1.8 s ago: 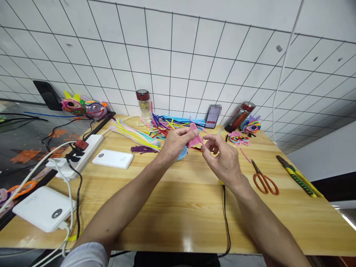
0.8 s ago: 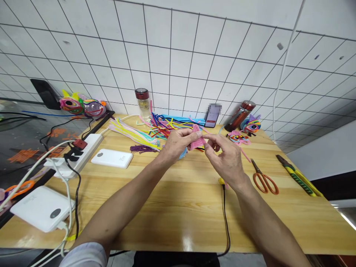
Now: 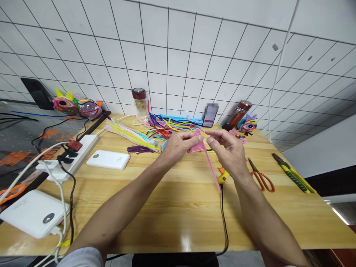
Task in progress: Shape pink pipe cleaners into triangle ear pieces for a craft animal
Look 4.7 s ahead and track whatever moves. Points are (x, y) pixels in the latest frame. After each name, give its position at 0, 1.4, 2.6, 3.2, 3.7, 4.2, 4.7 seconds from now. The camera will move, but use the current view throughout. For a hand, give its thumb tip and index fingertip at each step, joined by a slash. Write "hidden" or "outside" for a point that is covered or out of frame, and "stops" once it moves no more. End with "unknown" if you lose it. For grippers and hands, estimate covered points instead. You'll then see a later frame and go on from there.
pink pipe cleaner triangle: (197, 144) hidden (193, 137) (196, 139) (193, 136) (196, 138) (197, 138)
pink pipe cleaner strand: (209, 160) (202, 142) (203, 133) (204, 136) (202, 138) (205, 139) (207, 150)
left hand: (205, 136)/(194, 147) (202, 142)/(199, 152) (200, 128)/(190, 142) (203, 131)/(193, 145) (199, 127)/(189, 142) (202, 131)/(193, 147) (202, 133)/(196, 148)
right hand: (208, 139)/(205, 134) (205, 141)/(205, 144) (205, 142)/(201, 142) (206, 142)/(203, 143) (206, 143)/(204, 144) (206, 143)/(207, 147) (206, 143)/(207, 148)

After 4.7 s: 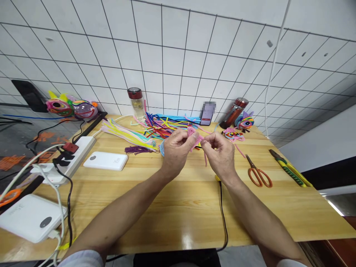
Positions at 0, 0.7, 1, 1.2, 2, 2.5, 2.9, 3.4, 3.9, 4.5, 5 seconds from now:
pink pipe cleaner strand: (204, 148) (201, 148) (201, 150) (201, 150) (198, 148) (200, 151) (189, 156) stops
left hand: (199, 131)/(193, 147) (199, 132)/(194, 145) (198, 133)/(194, 144) (198, 135)/(195, 144) (194, 128)/(190, 141) (196, 123)/(189, 133) (196, 125)/(190, 135) (198, 128)/(194, 134) stops
right hand: (203, 141)/(204, 146) (201, 141)/(204, 144) (201, 141)/(204, 145) (201, 141)/(204, 145) (203, 140)/(203, 139) (203, 140)/(200, 136) (202, 141)/(199, 144) (204, 141)/(200, 144) (202, 142)/(199, 146) (203, 141)/(198, 145) (202, 141)/(200, 141)

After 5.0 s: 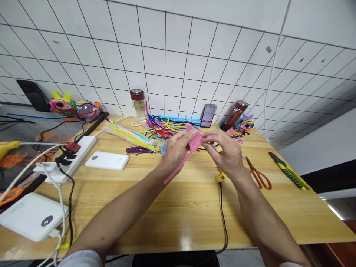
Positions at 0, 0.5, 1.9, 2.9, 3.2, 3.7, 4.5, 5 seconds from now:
pink pipe cleaner strand: (189, 155) (197, 151) (201, 149) (203, 142) (204, 139) (203, 136) (199, 141) (199, 141)
left hand: (199, 129)/(196, 136) (198, 129)/(195, 135) (201, 132)/(196, 139) (200, 132)/(193, 130) (199, 132)/(190, 133) (201, 129)/(197, 137) (197, 128)/(193, 149) (209, 146)/(195, 150)
right hand: (203, 142)/(201, 143) (205, 141)/(204, 138) (205, 142)/(205, 137) (202, 139)/(203, 133) (196, 142)/(199, 137) (198, 144)/(202, 138) (195, 147)/(198, 144) (194, 147)/(197, 143)

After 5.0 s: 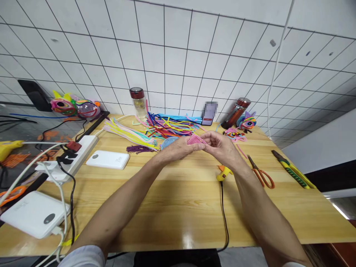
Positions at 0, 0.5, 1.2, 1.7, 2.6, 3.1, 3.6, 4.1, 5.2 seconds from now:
pink pipe cleaner triangle: (194, 140) (195, 144) (197, 145) (197, 146) (199, 147) (198, 143) (193, 136) (195, 135) (194, 139)
left hand: (209, 145)/(195, 149) (196, 131)/(196, 148) (198, 135)/(196, 148) unknown
right hand: (195, 145)/(198, 141) (202, 139)/(201, 140) (204, 138)/(202, 142) (204, 138)/(201, 142) (205, 138)/(204, 142) (206, 136)/(205, 136) (204, 140)/(206, 136) (208, 138)/(206, 138) (206, 139)/(202, 139)

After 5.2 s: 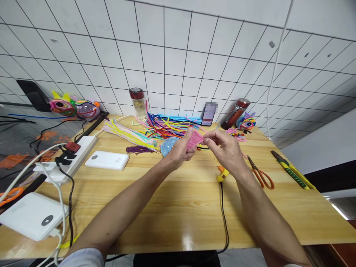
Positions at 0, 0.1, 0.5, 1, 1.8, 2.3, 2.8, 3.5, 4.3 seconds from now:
pink pipe cleaner triangle: (194, 139) (194, 139) (194, 141) (195, 141) (196, 142) (196, 144) (200, 150) (189, 177) (189, 177)
pink pipe cleaner strand: (201, 136) (201, 136) (199, 134) (200, 134) (200, 136) (201, 139) (199, 143) (196, 148) (195, 153)
left hand: (193, 120)/(194, 145) (194, 121)/(193, 145) (197, 122)/(195, 145) (198, 125)/(196, 144) (197, 128)/(198, 145) (197, 128)/(199, 144) (201, 143)/(195, 153) (188, 150)/(183, 157) (202, 142)/(196, 145)
right hand: (205, 139)/(202, 140) (204, 139)/(200, 138) (203, 139)/(195, 135) (203, 139)/(195, 135) (201, 139)/(199, 138) (202, 138)/(199, 141) (204, 136)/(203, 139) (203, 140)/(202, 143) (203, 141)/(200, 144)

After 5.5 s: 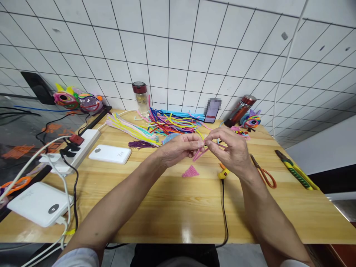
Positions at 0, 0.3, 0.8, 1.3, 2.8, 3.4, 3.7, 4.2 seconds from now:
pink pipe cleaner strand: (199, 153) (200, 155) (201, 156) (198, 150) (218, 151) (215, 159) (215, 161) (216, 150)
left hand: (209, 143)/(199, 148) (208, 141)/(200, 147) (212, 145)/(201, 148) (209, 142)/(206, 141) (210, 151)/(205, 141) (203, 142)/(208, 141) (200, 143)/(208, 145) (202, 141)/(203, 144)
right hand: (207, 140)/(206, 146) (207, 140)/(204, 143) (209, 141)/(206, 146) (206, 140)/(210, 138) (209, 140)/(210, 134) (202, 143)/(207, 137) (202, 144)/(206, 138) (209, 137)/(208, 133)

